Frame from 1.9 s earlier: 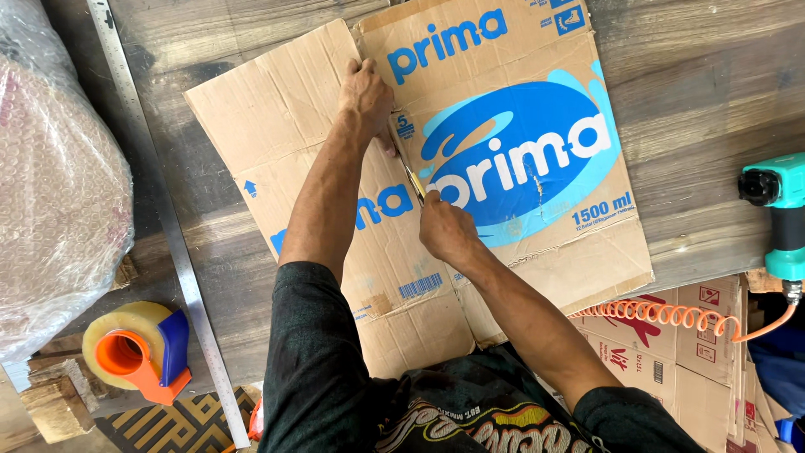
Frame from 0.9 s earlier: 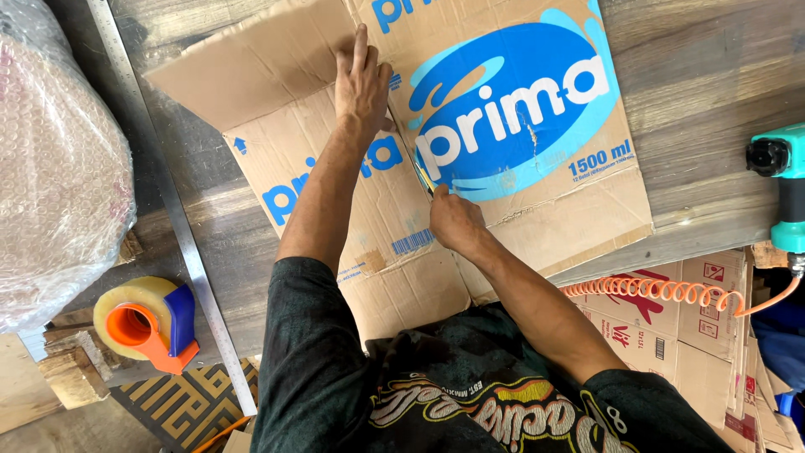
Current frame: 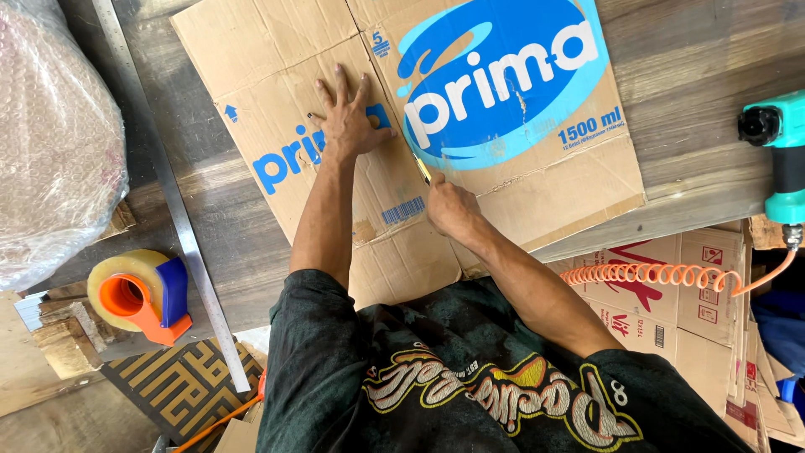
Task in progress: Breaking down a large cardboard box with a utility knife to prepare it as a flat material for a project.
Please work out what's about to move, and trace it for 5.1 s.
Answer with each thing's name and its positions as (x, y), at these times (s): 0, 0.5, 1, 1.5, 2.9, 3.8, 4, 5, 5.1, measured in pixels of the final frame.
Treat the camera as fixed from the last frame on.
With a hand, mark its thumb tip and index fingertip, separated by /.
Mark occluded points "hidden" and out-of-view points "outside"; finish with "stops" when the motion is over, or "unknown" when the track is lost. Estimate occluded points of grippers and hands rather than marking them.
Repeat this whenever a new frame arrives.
flattened Prima cardboard box: (404, 111) (403, 109) (406, 113) (407, 120) (401, 76) (400, 80) stops
yellow utility knife: (423, 170) (425, 175) (434, 190) (444, 216) (436, 143) (460, 174) (466, 182) (380, 43) (366, 32)
left hand: (395, 132)/(365, 73) (422, 206)/(395, 145) (424, 209)/(397, 146) (426, 211)/(395, 147) (444, 158)/(388, 119) (446, 161)/(387, 121) (448, 161)/(389, 121) (381, 115)/(340, 43) (375, 115)/(342, 35)
right hand: (439, 199)/(439, 190) (440, 204)/(440, 199) (451, 217)/(451, 211) (457, 241)/(461, 237) (445, 156)/(452, 160) (473, 191)/(479, 193) (479, 203)/(484, 204) (386, 64)/(399, 71) (373, 51)/(388, 57)

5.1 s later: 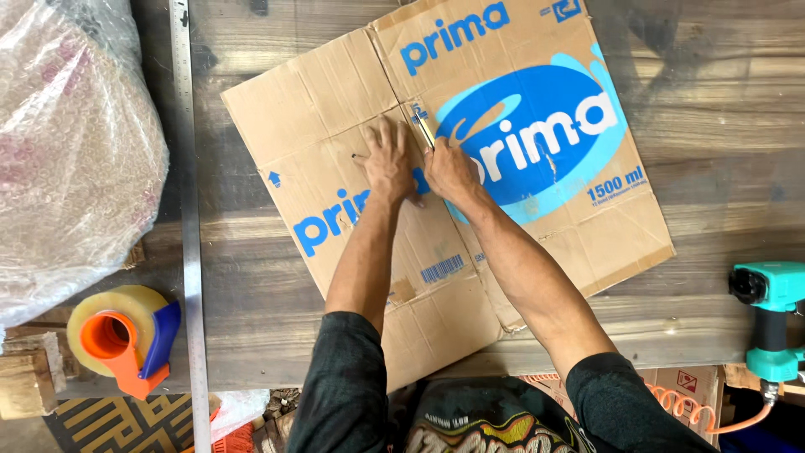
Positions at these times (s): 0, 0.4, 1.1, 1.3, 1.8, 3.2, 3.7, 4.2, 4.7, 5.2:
yellow utility knife: (425, 132) (413, 127) (419, 135) (424, 152) (441, 183) (442, 144) (422, 122) stops
left hand: (414, 202)/(401, 128) (414, 148)/(398, 122) (397, 152)/(400, 122) (397, 162)/(399, 120) (414, 202)/(398, 119) (406, 138)/(392, 93) (399, 105)/(394, 86) (391, 86)/(392, 85) (390, 85)/(392, 84) (394, 113)/(393, 87)
right hand: (428, 151)/(438, 157) (415, 143)/(426, 148) (426, 152)/(436, 154) (435, 173)/(441, 174) (450, 202)/(455, 202) (438, 156)/(443, 170) (426, 139)/(430, 150) (425, 139)/(430, 142) (429, 141)/(433, 140) (435, 141)/(437, 143)

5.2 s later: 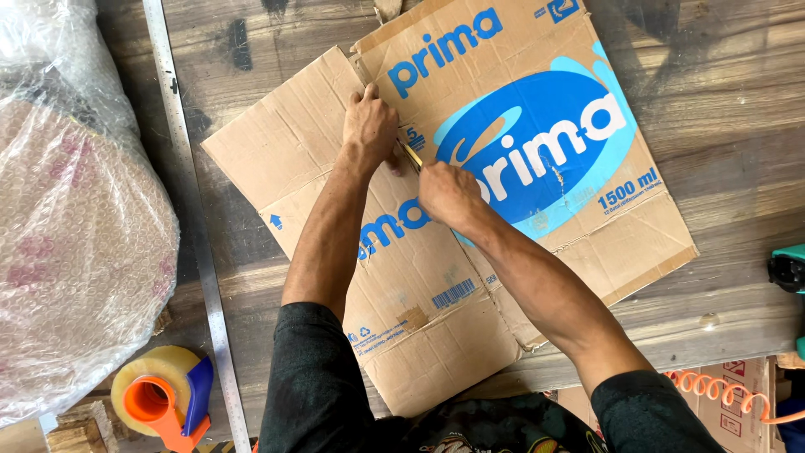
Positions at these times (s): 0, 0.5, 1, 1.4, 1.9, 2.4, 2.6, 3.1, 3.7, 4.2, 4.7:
yellow utility knife: (414, 157) (417, 161) (431, 154) (414, 153) (421, 163) (415, 163) (420, 168) (419, 165) (427, 172) (429, 162) (443, 174)
left hand: (389, 151)/(385, 125) (387, 140)/(386, 124) (385, 131)/(385, 125) (387, 124)/(389, 123) (388, 127)/(391, 126) (387, 124)/(389, 125) (388, 130)/(388, 126) (392, 131)/(390, 126) (399, 136)/(397, 129) (408, 137)/(404, 128) (409, 147)/(410, 134)
right hand: (434, 180)/(436, 179) (435, 190)/(440, 185) (437, 175)/(443, 183) (424, 175)/(430, 178) (440, 188)/(440, 185) (438, 186)/(440, 184) (441, 191)/(442, 192) (440, 187)/(440, 190) (451, 194)/(449, 194) (450, 185)/(451, 185) (463, 200)/(464, 194)

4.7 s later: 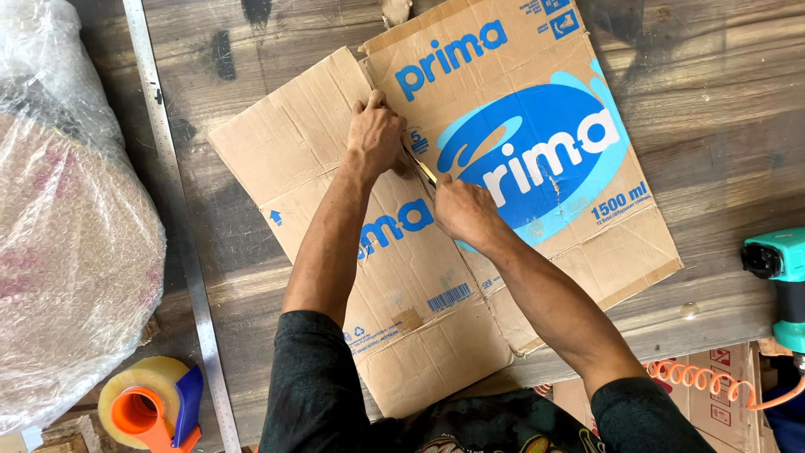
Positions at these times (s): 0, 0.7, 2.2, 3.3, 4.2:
flattened Prima cardboard box: (443, 201) (439, 203) (447, 212) (441, 221) (436, 220)
yellow utility knife: (426, 174) (433, 190) (448, 202) (426, 214) (432, 225)
left hand: (393, 150)/(394, 137) (395, 159)/(395, 139) (433, 201)/(415, 161) (409, 222)/(411, 182) (412, 221)/(411, 176)
right hand: (447, 198)/(448, 192) (456, 215)/(456, 211) (455, 231)/(461, 225) (438, 243)/(442, 237) (451, 254)/(448, 248)

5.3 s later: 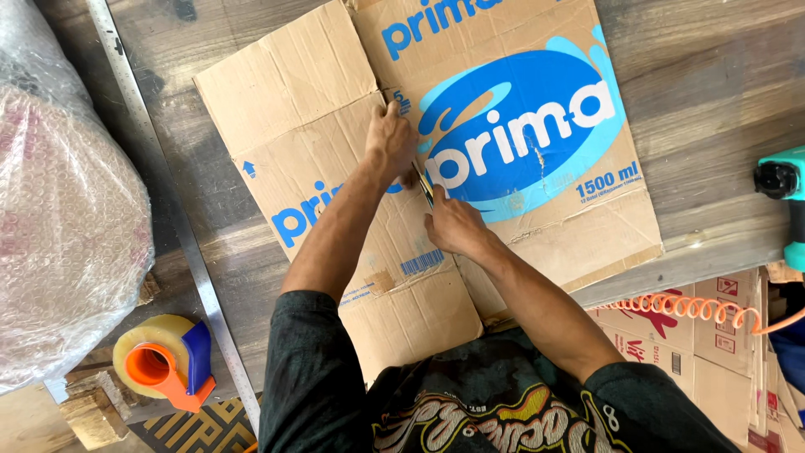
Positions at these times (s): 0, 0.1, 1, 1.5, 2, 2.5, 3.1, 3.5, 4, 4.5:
flattened Prima cardboard box: (425, 164) (422, 162) (404, 157) stops
yellow utility knife: (425, 186) (421, 184) (415, 183) (404, 167) (405, 169) (414, 187) (427, 204) (430, 186) (412, 186) (410, 180)
left hand: (404, 177)/(399, 143) (403, 172)/(398, 144) (388, 184)/(381, 144) (392, 183)/(382, 140) (394, 182)/(383, 141) (395, 187)/(380, 142) (394, 185)/(381, 142) (393, 184)/(377, 148) (388, 179)/(379, 155) (384, 181)/(376, 154)
right hand: (428, 213)/(436, 196) (423, 204)/(430, 190) (420, 189)/(425, 199) (409, 186)/(416, 186) (416, 187)/(422, 189) (427, 202)/(427, 206) (441, 220)/(441, 221) (432, 208)/(441, 210) (413, 202)/(423, 203) (418, 201)/(424, 201)

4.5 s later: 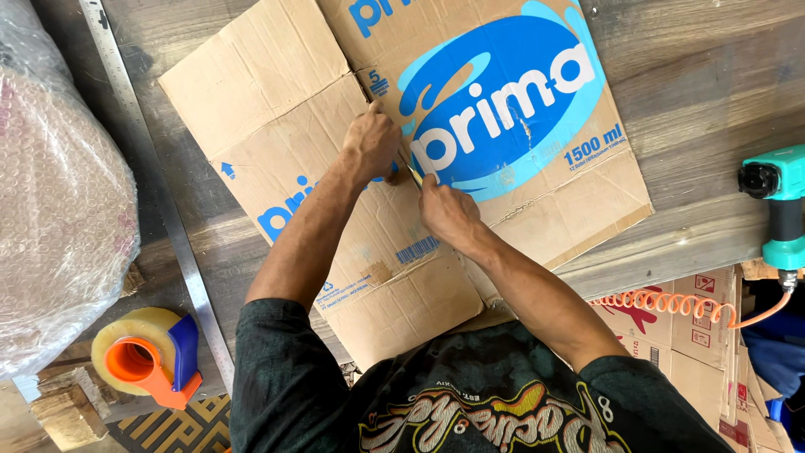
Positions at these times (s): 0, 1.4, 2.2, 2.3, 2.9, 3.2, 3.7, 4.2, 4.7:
flattened Prima cardboard box: (410, 150) (408, 149) (409, 149) (408, 147) (406, 149) (406, 150) (406, 150) (399, 142) (383, 125)
yellow utility knife: (415, 175) (409, 169) (412, 173) (415, 175) (418, 186) (424, 196) (431, 205) (425, 200) (404, 183)
left hand: (387, 175)/(380, 147) (384, 179)/(405, 102) (386, 174)/(407, 111) (386, 169)/(407, 110) (382, 177)/(388, 143) (386, 182)/(391, 147) (399, 181)/(404, 155) (394, 168)/(406, 167) (375, 151)/(381, 152)
right hand: (423, 196)/(428, 196) (417, 189)/(422, 187) (427, 190)/(426, 189) (429, 194)/(428, 194) (431, 206)/(431, 206) (439, 215)/(439, 215) (445, 229)/(446, 227) (436, 220)/(439, 217) (417, 202)/(417, 198)

